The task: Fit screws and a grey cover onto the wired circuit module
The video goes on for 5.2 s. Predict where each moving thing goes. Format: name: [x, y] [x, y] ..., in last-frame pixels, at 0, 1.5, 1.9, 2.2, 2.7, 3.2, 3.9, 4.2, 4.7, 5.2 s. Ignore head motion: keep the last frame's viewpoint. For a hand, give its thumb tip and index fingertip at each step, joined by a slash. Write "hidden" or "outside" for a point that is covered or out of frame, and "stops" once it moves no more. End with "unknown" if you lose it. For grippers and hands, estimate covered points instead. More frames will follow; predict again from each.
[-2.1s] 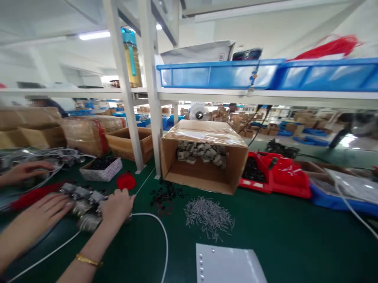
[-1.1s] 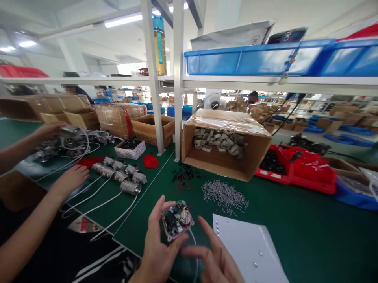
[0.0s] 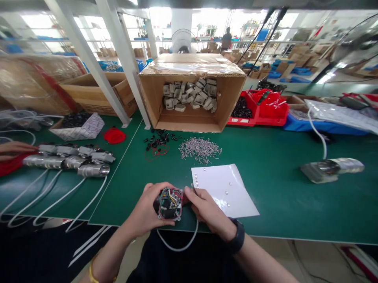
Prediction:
wired circuit module with metal body and white cable: [171, 203] [171, 211] [172, 211] [167, 213] [176, 203] [184, 203] [195, 235] [189, 199] [187, 198] [185, 197]
black tweezers: [196, 192] [191, 211] [192, 211] [197, 208] [202, 202] [198, 201] [235, 193] [218, 172] stops
left hand: [177, 224]/[172, 188] [169, 222]/[165, 188] [177, 239]/[171, 192] [176, 235]/[162, 195] [175, 211]/[170, 186] [184, 206]/[182, 188] [196, 251]/[199, 225] [198, 197]/[195, 193] [195, 197]/[191, 194] [191, 198]/[192, 188]
right hand: [183, 187]/[184, 201] [176, 226]/[171, 193] [181, 225]/[175, 189] [179, 226]/[172, 191] [187, 205]/[178, 189] [188, 196]/[179, 186] [230, 182]/[224, 189] [207, 167]/[207, 171] stops

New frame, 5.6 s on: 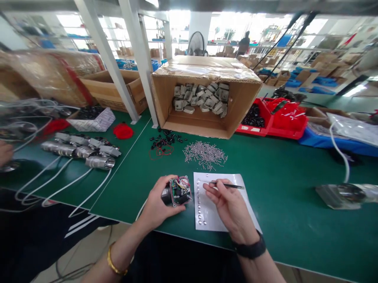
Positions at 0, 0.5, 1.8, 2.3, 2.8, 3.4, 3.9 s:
black tweezers: [224, 186] [207, 192] [204, 193] [204, 194] [191, 217] [206, 205] [221, 194]
left hand: [184, 206]/[177, 179] [181, 208]/[174, 181] [182, 209]/[173, 181] [177, 205]/[175, 194] [180, 206]/[167, 178] [176, 207]/[174, 182] [181, 207]/[175, 184]
right hand: [216, 181]/[217, 182] [196, 190]/[199, 192] [192, 191]/[196, 193] [192, 195]/[193, 195] [184, 207]/[177, 198] [181, 208]/[174, 208] [226, 184]/[211, 195]

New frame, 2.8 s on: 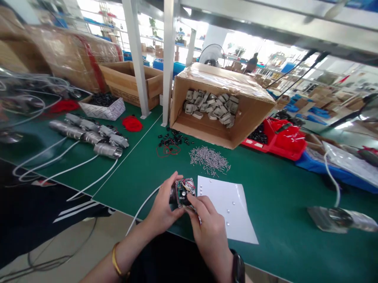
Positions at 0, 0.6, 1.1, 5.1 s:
wired circuit module with metal body and white cable: [184, 193] [183, 195] [184, 193] [180, 184]
black tweezers: [199, 218] [217, 208] [233, 199] hidden
left hand: [187, 206]/[177, 177] [182, 207]/[184, 181] [188, 207]/[186, 184] [184, 189]/[171, 169]
right hand: [193, 208]/[186, 197] [189, 208]/[183, 207] [239, 190]/[222, 199] [255, 204]/[260, 191]

